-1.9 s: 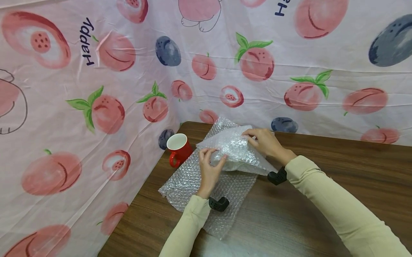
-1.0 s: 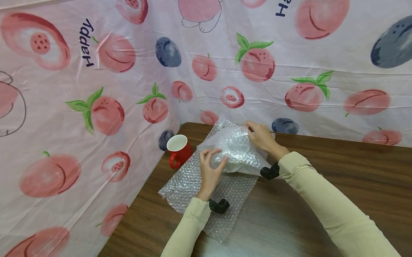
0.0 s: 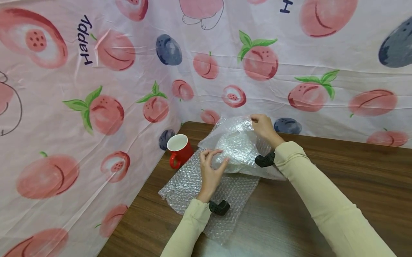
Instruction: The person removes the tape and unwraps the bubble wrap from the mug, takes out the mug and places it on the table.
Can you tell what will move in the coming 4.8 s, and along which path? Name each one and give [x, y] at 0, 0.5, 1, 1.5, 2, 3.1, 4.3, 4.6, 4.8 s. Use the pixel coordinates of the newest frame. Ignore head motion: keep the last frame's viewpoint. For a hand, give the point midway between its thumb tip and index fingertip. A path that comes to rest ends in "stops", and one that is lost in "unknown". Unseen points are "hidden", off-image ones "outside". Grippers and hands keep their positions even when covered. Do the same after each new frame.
right hand: [245, 123] [238, 120] [236, 113] [238, 109] [241, 108] [245, 112] [247, 123] [246, 131] [246, 135]

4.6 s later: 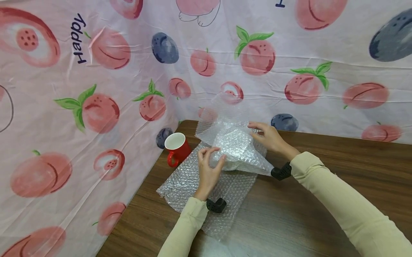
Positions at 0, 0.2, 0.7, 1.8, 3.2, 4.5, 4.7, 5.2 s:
left hand: [216, 153] [216, 153] [216, 152] [222, 149] [217, 146] [194, 146] [190, 148] [182, 153]
right hand: [241, 130] [241, 134] [238, 138] stops

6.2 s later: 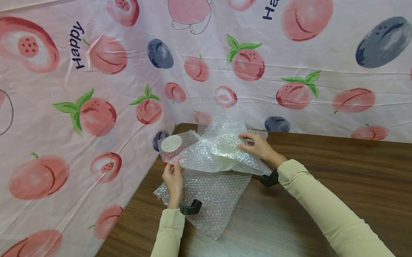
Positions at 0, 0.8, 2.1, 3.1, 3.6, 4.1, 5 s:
left hand: [171, 159] [168, 162] [165, 165] [194, 153] [214, 147] stops
right hand: [231, 141] [231, 141] [232, 140] [232, 141] [232, 141] [231, 141] [225, 154]

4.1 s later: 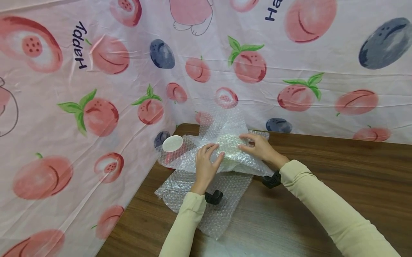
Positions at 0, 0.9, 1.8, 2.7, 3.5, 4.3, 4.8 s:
right hand: [232, 142] [225, 155] [226, 154] [230, 145] [237, 141] [251, 135] [263, 135]

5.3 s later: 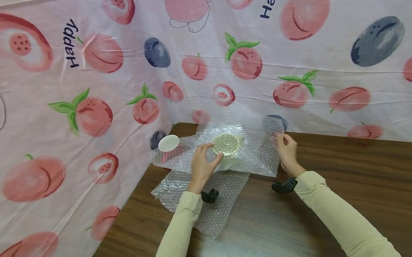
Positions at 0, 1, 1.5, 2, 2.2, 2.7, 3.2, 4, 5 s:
left hand: [211, 149] [211, 149] [211, 149] [211, 149] [211, 149] [210, 150] [211, 149] [209, 140] [209, 140]
right hand: [269, 134] [276, 137] [280, 132] [265, 130] [259, 131] [231, 144] [229, 145] [229, 145] [235, 141]

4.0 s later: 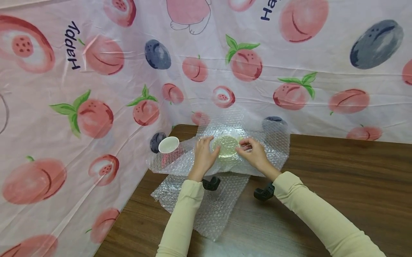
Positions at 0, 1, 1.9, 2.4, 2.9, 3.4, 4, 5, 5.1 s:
clear bubble wrap sheet: [225, 151] [225, 151] [225, 151] [226, 153] [226, 155] [226, 158] [226, 162] [226, 167] [226, 168]
left hand: [210, 141] [210, 141] [210, 140] [210, 147] [212, 155] [216, 170] [217, 182] [215, 203] [215, 205]
right hand: [230, 146] [236, 142] [248, 140] [250, 139] [252, 139] [242, 141] [231, 143] stops

